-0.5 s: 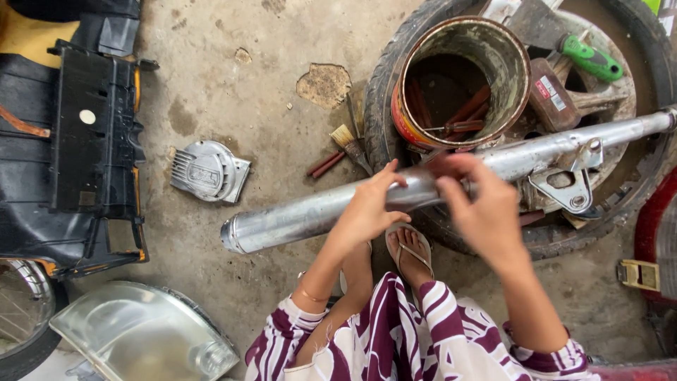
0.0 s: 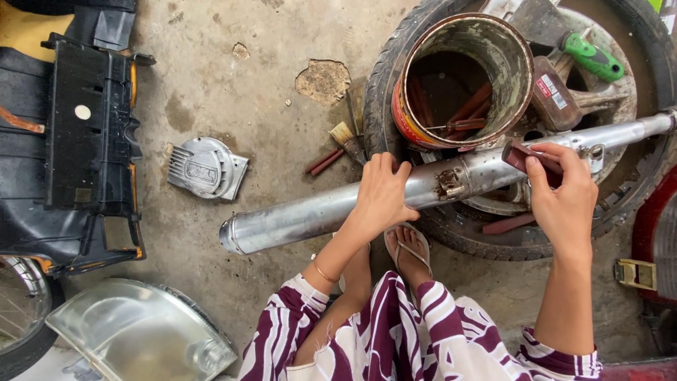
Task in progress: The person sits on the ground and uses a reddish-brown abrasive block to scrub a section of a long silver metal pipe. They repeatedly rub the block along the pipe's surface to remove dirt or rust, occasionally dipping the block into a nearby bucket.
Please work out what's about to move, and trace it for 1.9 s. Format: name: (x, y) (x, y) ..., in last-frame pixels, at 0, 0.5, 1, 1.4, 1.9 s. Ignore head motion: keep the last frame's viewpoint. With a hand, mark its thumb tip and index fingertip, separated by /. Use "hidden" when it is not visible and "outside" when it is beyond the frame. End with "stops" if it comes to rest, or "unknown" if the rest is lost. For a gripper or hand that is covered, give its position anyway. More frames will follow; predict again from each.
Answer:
reddish-brown abrasive block: (531, 163) (671, 181) (638, 150) (633, 139) (645, 125)
left hand: (417, 214)/(404, 170) (412, 215)/(400, 177) (403, 210)/(401, 177) (403, 210)/(405, 171) (396, 198)/(407, 162)
right hand: (533, 162)/(532, 149) (653, 170)/(669, 171) (577, 153)/(614, 152) (586, 151)/(623, 143) (589, 128)/(634, 113)

